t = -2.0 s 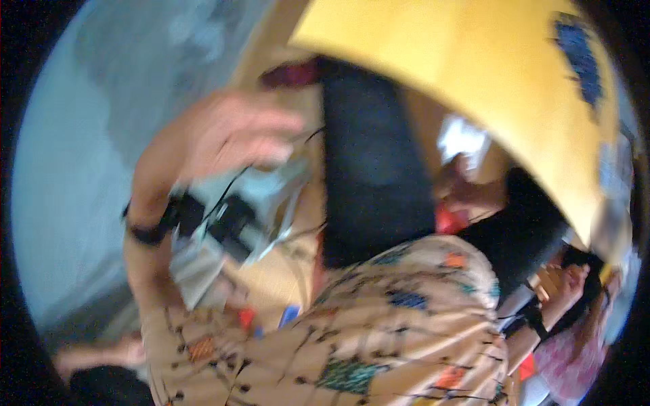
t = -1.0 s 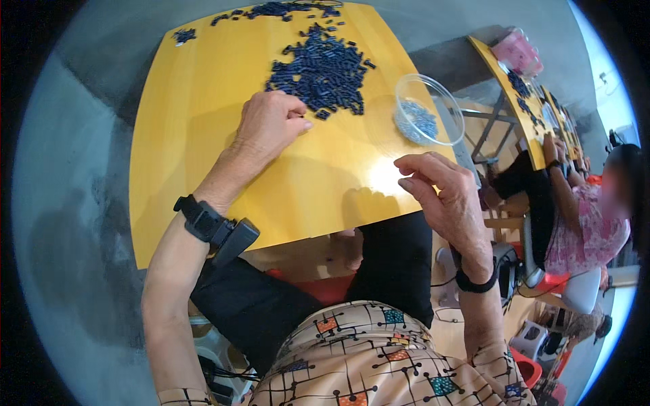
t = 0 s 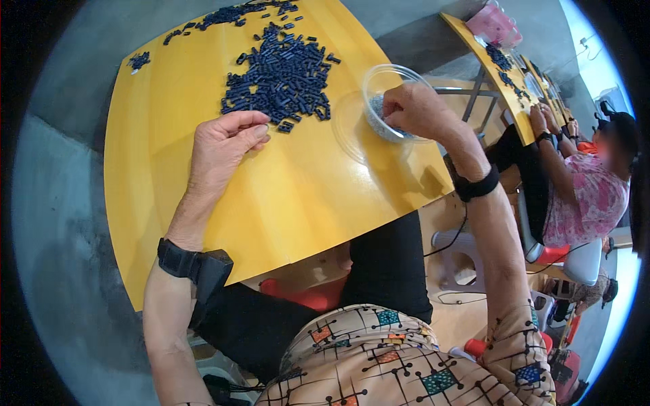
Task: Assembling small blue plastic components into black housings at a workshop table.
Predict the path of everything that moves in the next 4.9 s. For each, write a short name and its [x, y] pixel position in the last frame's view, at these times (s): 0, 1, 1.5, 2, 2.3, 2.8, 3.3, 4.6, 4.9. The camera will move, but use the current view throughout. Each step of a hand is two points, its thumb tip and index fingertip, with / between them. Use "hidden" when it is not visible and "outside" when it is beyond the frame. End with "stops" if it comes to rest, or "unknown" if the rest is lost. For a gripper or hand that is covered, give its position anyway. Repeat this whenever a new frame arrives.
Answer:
short black plastic cap: [285, 128] [285, 128] [285, 128] [288, 128] [284, 136] [310, 151] [311, 155] stops
small silvery-blue spring pin: hidden [400, 92] [399, 96] [397, 100] [388, 125] [360, 149] [343, 160] [341, 159] [334, 156]
left hand: [263, 128]/[265, 119] [262, 125]/[266, 118] [261, 132]/[264, 126] [281, 134]/[284, 123] [278, 137]/[278, 129] [299, 154]/[303, 145] [305, 160]/[312, 148] stops
right hand: [392, 117]/[389, 110] [404, 88]/[398, 87] [403, 103]/[399, 101] [405, 97]/[396, 96] [401, 120]/[376, 112] [370, 146]/[351, 137] [351, 158]/[334, 147] [345, 159]/[334, 145] [345, 153]/[326, 145]

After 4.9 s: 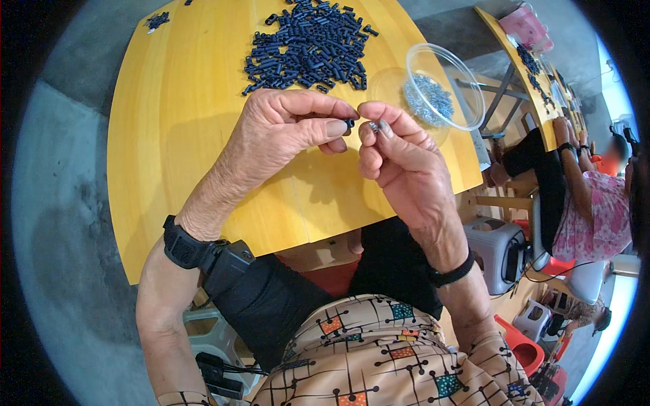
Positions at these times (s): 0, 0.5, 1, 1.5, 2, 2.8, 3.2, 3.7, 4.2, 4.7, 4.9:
short black plastic cap: [348, 124] [348, 125] [352, 126] [356, 129] [351, 134] [358, 147] [350, 140] [278, 60] [293, 65] [318, 85] [322, 91]
small silvery-blue spring pin: [374, 126] [368, 127] [370, 127] [364, 129] hidden hidden hidden [281, 59] [297, 64] [321, 85] [326, 91]
black plastic housing: hidden hidden hidden hidden hidden hidden hidden hidden hidden [347, 106] [357, 91]
left hand: [340, 129]/[350, 117] [338, 128]/[349, 117] [341, 131]/[350, 120] [344, 131]/[350, 125] [342, 131]/[348, 130] [350, 143]/[354, 143] [345, 132]/[349, 134] [264, 65]/[279, 59] [277, 66]/[290, 62] [303, 84]/[314, 81] [307, 89]/[319, 85]
right hand: [386, 124]/[366, 114] [385, 124]/[366, 118] [384, 124]/[371, 118] [367, 130]/[367, 121] [366, 139]/[368, 129] [364, 149]/[363, 143] [351, 135]/[355, 133] [321, 107]/[317, 87] [312, 95]/[314, 91] [351, 106]/[340, 102] [361, 91]/[346, 81]

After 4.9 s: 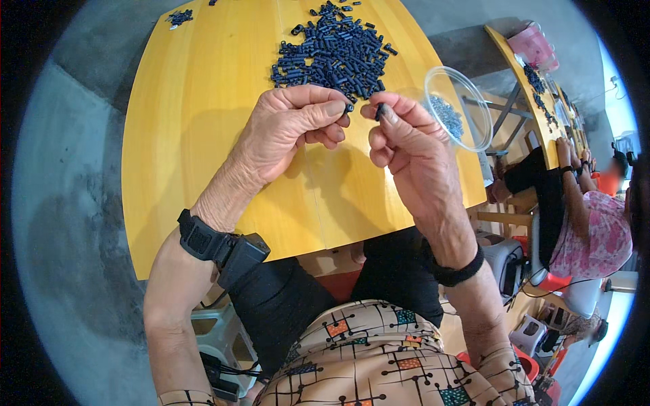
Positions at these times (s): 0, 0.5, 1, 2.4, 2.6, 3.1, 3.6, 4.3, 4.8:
short black plastic cap: [348, 108] [354, 114] [355, 115] [352, 121] [352, 121] [352, 121] [354, 129] [351, 121] [357, 124]
black plastic housing: [381, 111] [365, 112] [366, 112] [358, 121] [357, 121] [358, 120] [359, 128] [356, 121] [364, 123]
left hand: [334, 105]/[344, 101] [341, 111]/[348, 107] [343, 111]/[349, 109] [341, 116]/[349, 115] [342, 116]/[348, 116] [345, 118]/[350, 116] [348, 125]/[355, 124] [344, 112]/[352, 122] [349, 126]/[354, 126]
right hand: [385, 111]/[371, 100] [380, 113]/[368, 102] [377, 117]/[368, 105] [367, 120]/[362, 113] [362, 121]/[358, 116] [366, 115]/[354, 112] [365, 122]/[350, 120] [367, 112]/[361, 117] [374, 118]/[366, 126]

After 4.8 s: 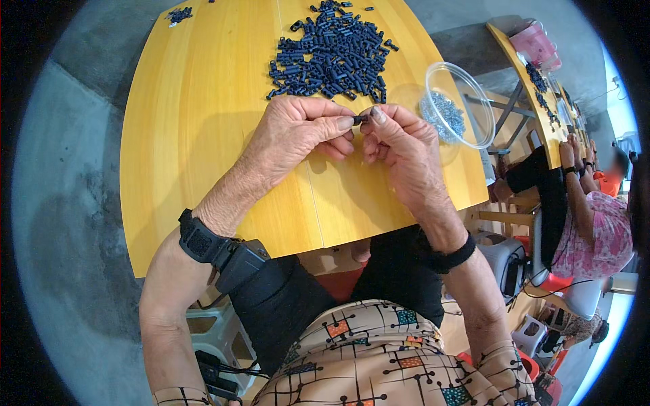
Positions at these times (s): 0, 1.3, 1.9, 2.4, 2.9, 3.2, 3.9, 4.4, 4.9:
short black plastic cap: [356, 120] [357, 130] [359, 134] [369, 142] [373, 139] [373, 138] [377, 153] hidden hidden
black plastic housing: [364, 119] [364, 132] [366, 137] [377, 143] [379, 142] [380, 141] [384, 155] hidden hidden
left hand: [348, 121]/[353, 122] [352, 135]/[352, 124] [358, 143]/[355, 127] [358, 149]/[368, 129] [359, 146]/[374, 122] [363, 153]/[379, 126] [362, 162]/[382, 137] [357, 163]/[364, 151] [354, 158]/[347, 159]
right hand: [374, 113]/[366, 122] [375, 127]/[369, 139] [376, 132]/[369, 141] [386, 134]/[362, 137] [393, 134]/[365, 139] [399, 135]/[375, 137] [408, 144]/[357, 143] [389, 140]/[356, 158] [379, 133]/[354, 154]

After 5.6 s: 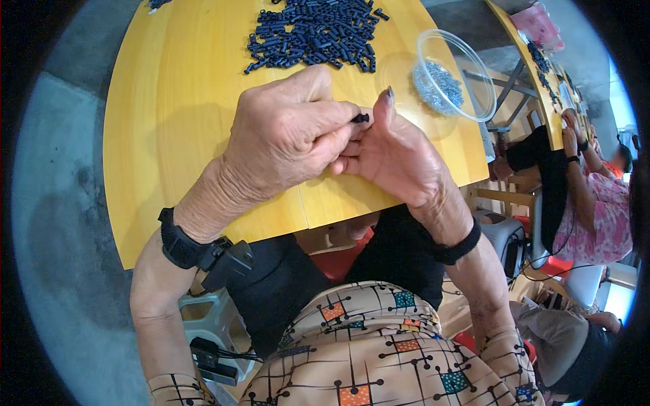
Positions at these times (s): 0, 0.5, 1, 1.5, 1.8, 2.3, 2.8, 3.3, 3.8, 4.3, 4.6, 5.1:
short black plastic cap: [355, 119] [355, 120] [355, 121] [354, 122] [459, 159] hidden hidden hidden hidden hidden hidden hidden
black plastic housing: [363, 119] [361, 120] [360, 120] [359, 121] [462, 165] hidden hidden hidden hidden hidden hidden hidden
left hand: [337, 126]/[355, 109] [342, 128]/[333, 132] [335, 119]/[343, 114] [339, 131]/[352, 113] [320, 101]/[328, 79] [266, 54]/[273, 44] [264, 61]/[271, 54] [277, 72]/[279, 59] [294, 78]/[294, 70] [301, 78]/[305, 65] [299, 79]/[307, 70] [287, 61]/[292, 56]
right hand: [387, 92]/[348, 124] [369, 99]/[339, 127] [365, 93]/[342, 118] [370, 116]/[343, 136] [468, 169]/[446, 153] [510, 124]/[507, 113] [431, 158]/[421, 127] [343, 135]/[340, 108] [434, 146]/[434, 118] [442, 84]/[439, 72] [437, 91]/[437, 89] [435, 91]/[432, 87]

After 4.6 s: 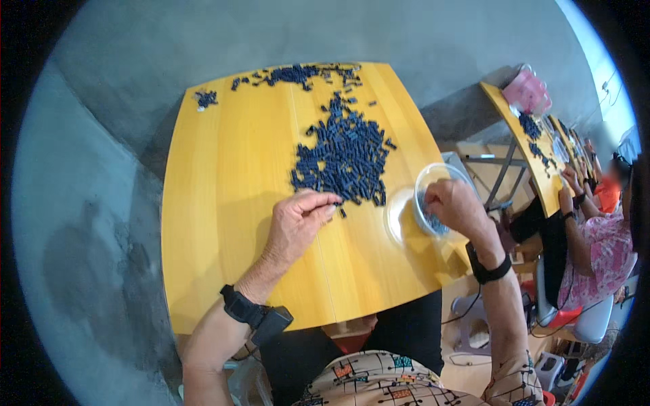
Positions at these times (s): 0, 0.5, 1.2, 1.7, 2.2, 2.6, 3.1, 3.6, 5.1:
black plastic housing: [337, 205] [333, 205] [326, 204] [335, 212] [341, 215] [347, 216] [350, 219] [348, 218] [360, 223]
small silvery-blue spring pin: hidden hidden [444, 195] [384, 238] [366, 227] [362, 222] [361, 222] [366, 219] [367, 223]
left hand: [331, 209]/[336, 201] [323, 197]/[325, 190] [318, 201]/[326, 191] [325, 208]/[336, 200] [328, 214]/[337, 203] [336, 218]/[341, 205] [341, 222]/[343, 208] [344, 222]/[350, 207] [350, 231]/[353, 207]
right hand: [433, 203]/[433, 200] [431, 203]/[429, 200] [446, 195]/[437, 191] [393, 235]/[377, 228] [377, 224]/[362, 217] [372, 222]/[360, 215] [371, 224]/[360, 216] [375, 219]/[366, 213] [369, 222]/[364, 217]

